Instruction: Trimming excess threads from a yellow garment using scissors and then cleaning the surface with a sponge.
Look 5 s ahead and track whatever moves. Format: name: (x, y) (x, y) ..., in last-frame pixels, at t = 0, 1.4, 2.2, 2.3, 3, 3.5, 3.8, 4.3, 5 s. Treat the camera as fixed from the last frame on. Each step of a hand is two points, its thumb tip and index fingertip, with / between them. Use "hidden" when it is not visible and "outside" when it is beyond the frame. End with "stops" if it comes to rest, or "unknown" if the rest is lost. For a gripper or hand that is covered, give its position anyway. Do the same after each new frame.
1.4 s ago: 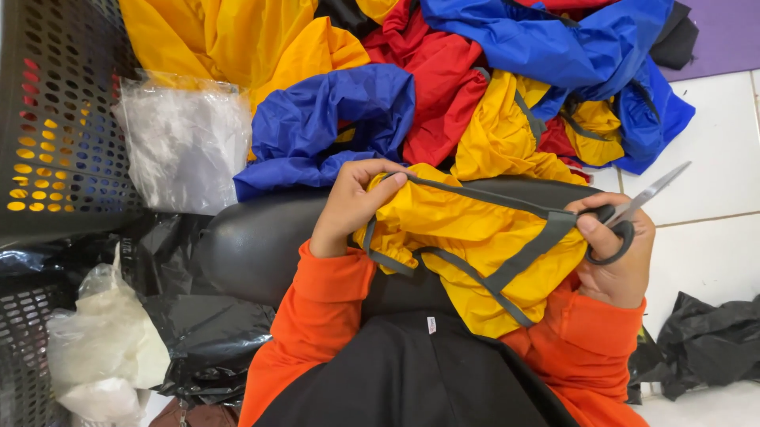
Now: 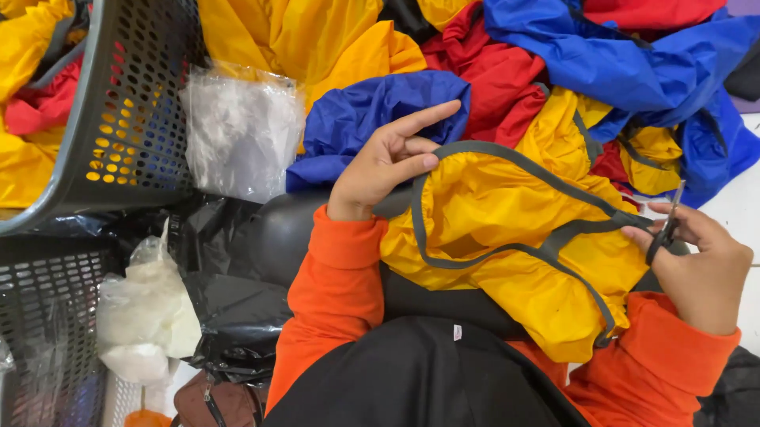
yellow fabric cover with grey trim: (522, 247) (475, 203) (491, 199) (493, 197) (491, 181) (476, 178) (476, 176) (469, 172) (469, 173)
black-handled scissors: (667, 225) (534, 227) (589, 246) (586, 251) (485, 272) (539, 213) (499, 242) (527, 238) (589, 258)
left hand: (439, 158)/(454, 103) (420, 117)/(427, 86) (458, 203)/(460, 212) (457, 187)/(470, 189) (481, 193)/(505, 170) (470, 200)/(490, 183) (483, 200)/(496, 156) (471, 195)/(488, 140) (469, 193)/(488, 141)
right hand: (628, 230)/(653, 205) (521, 237)/(531, 190) (546, 241)/(587, 209) (538, 245)/(576, 218) (476, 244)/(477, 245) (497, 213)/(510, 201) (470, 244)/(485, 220) (498, 240)/(529, 214) (539, 300)/(543, 258)

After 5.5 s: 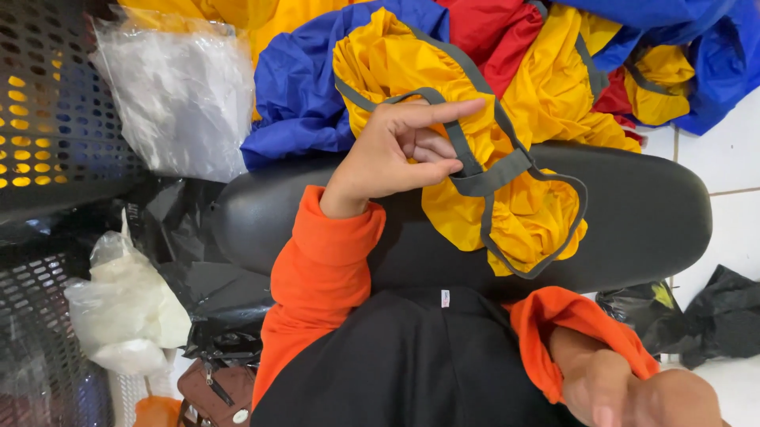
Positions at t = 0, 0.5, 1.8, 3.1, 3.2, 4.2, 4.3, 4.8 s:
yellow fabric cover with grey trim: (469, 142) (472, 145) (444, 137) (450, 140) (450, 140) (451, 135) stops
black-handled scissors: (600, 319) (603, 382) (493, 202) (496, 200) (495, 200) (494, 201) (496, 201) (501, 202)
left hand: (461, 163)/(481, 104) (461, 170)/(486, 109) (460, 178)/(484, 120) (464, 177)/(486, 119) (462, 178)/(489, 127) stops
right hand: outside (589, 381)/(559, 331) (475, 202)/(511, 193) (472, 216)/(517, 202) (473, 213)/(513, 198) (478, 206)/(518, 200) (480, 204)/(520, 202) (496, 198)/(524, 203)

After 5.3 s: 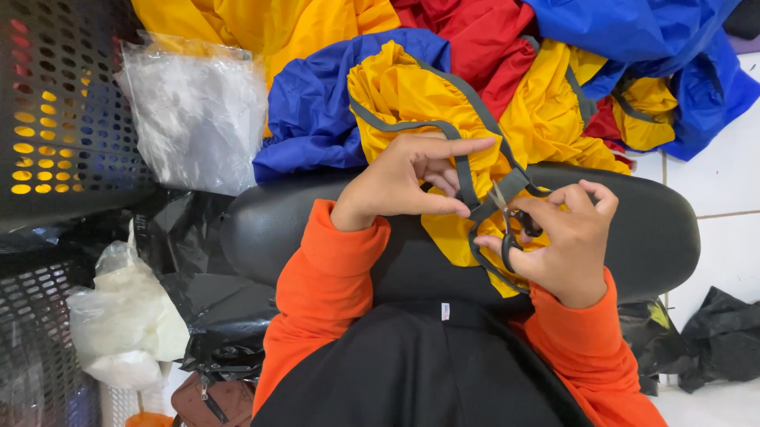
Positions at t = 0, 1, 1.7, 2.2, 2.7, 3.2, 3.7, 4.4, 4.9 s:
black-handled scissors: (507, 216) (495, 223) (492, 224) (488, 219) (486, 210) (484, 209) (495, 211) (494, 218) (487, 212)
left hand: (469, 212)/(490, 142) (465, 192)/(482, 119) (465, 196)/(478, 116) (459, 195)/(479, 125) (461, 194)/(478, 125) (457, 189)/(474, 124) (459, 188)/(477, 126) (460, 189)/(486, 139) (458, 188)/(487, 139)
right hand: (472, 246)/(512, 212) (469, 247)/(507, 226) (469, 256)/(495, 228) (470, 237)/(500, 218) (464, 214)/(500, 201) (464, 218)/(499, 203) (473, 224)/(507, 209) (475, 241)/(510, 219) (471, 237)/(502, 215)

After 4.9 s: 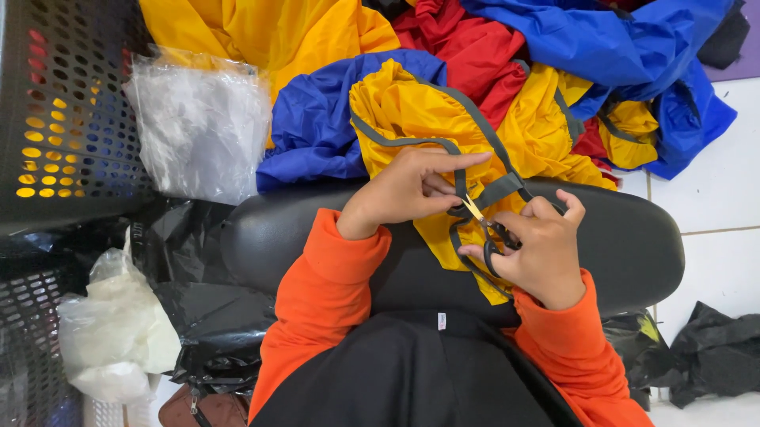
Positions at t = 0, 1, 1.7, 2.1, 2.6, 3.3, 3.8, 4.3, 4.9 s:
yellow fabric cover with grey trim: (454, 168) (453, 169) (457, 170) (465, 173) (468, 179) (476, 201) (461, 184) (475, 196) (477, 236)
black-handled scissors: (483, 223) (486, 217) (491, 219) (557, 223) (589, 212) (660, 245) (507, 182) (533, 260) (558, 313)
left hand: (456, 198)/(484, 152) (458, 196)/(484, 146) (462, 200)/(487, 150) (463, 211)/(488, 161) (463, 213)/(493, 162) (436, 183)/(476, 159) (468, 190)/(482, 170) (439, 176)/(477, 122) (455, 260)/(470, 192)
right hand: (467, 246)/(497, 226) (467, 234)/(497, 220) (490, 224)/(506, 216) (504, 213)/(549, 172) (536, 201)/(571, 181) (610, 243)/(647, 223) (487, 181)/(496, 151) (494, 274)/(515, 231) (548, 332)/(551, 299)

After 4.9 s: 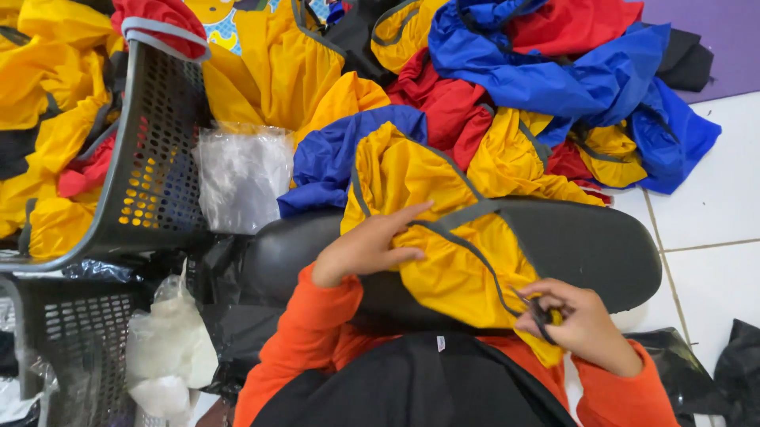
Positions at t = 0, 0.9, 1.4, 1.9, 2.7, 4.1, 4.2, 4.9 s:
yellow fabric cover with grey trim: (445, 237) (451, 259) (466, 273) (409, 270) (400, 270) (415, 273) (414, 276) (411, 278)
black-handled scissors: (536, 310) (697, 315) (593, 334) stops
left hand: (421, 252)/(430, 198) (323, 247)/(300, 220) (357, 276)/(351, 268) (266, 244)/(312, 226) (273, 263)/(250, 258) (250, 255)/(257, 268) (245, 257)/(254, 256) (234, 268)/(242, 235)
right hand: (524, 324)/(524, 294) (661, 303)/(699, 336) (603, 320)/(606, 326) (584, 279)/(575, 252) (504, 274)/(521, 265) (592, 233)/(559, 217) (578, 237)/(558, 229) (560, 244)/(539, 232)

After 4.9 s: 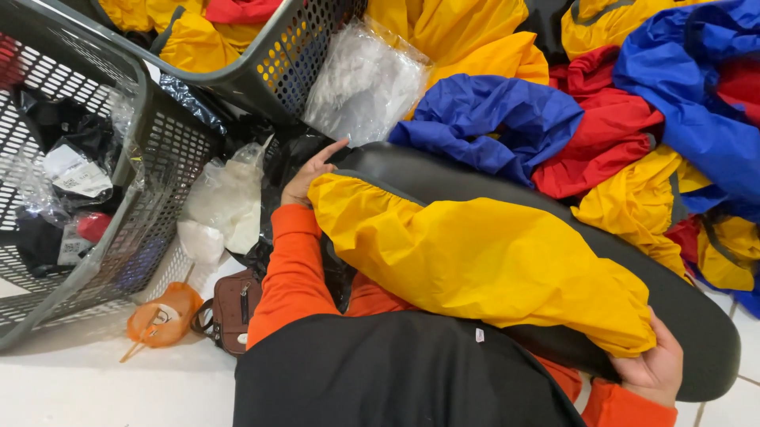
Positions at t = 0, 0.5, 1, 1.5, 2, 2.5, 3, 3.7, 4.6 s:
yellow fabric cover with grey trim: (484, 261) (493, 240) (502, 242) (467, 246) (554, 280) (542, 282) (538, 268) (526, 266) (545, 280)
left hand: (333, 165)/(348, 139) (344, 117)/(349, 96) (305, 122)/(330, 109) (360, 151)/(355, 126) (534, 163)/(526, 182) (510, 207)/(515, 208) (520, 166)/(506, 173) (496, 179)/(490, 178) (529, 199)/(531, 184)
right hand: (646, 307)/(627, 285) (643, 303)/(623, 282) (650, 308)/(632, 287) (655, 311)/(622, 294) outside (755, 382)/(748, 370) (729, 342)/(740, 338) (713, 346)/(712, 330) (719, 415)/(723, 404)

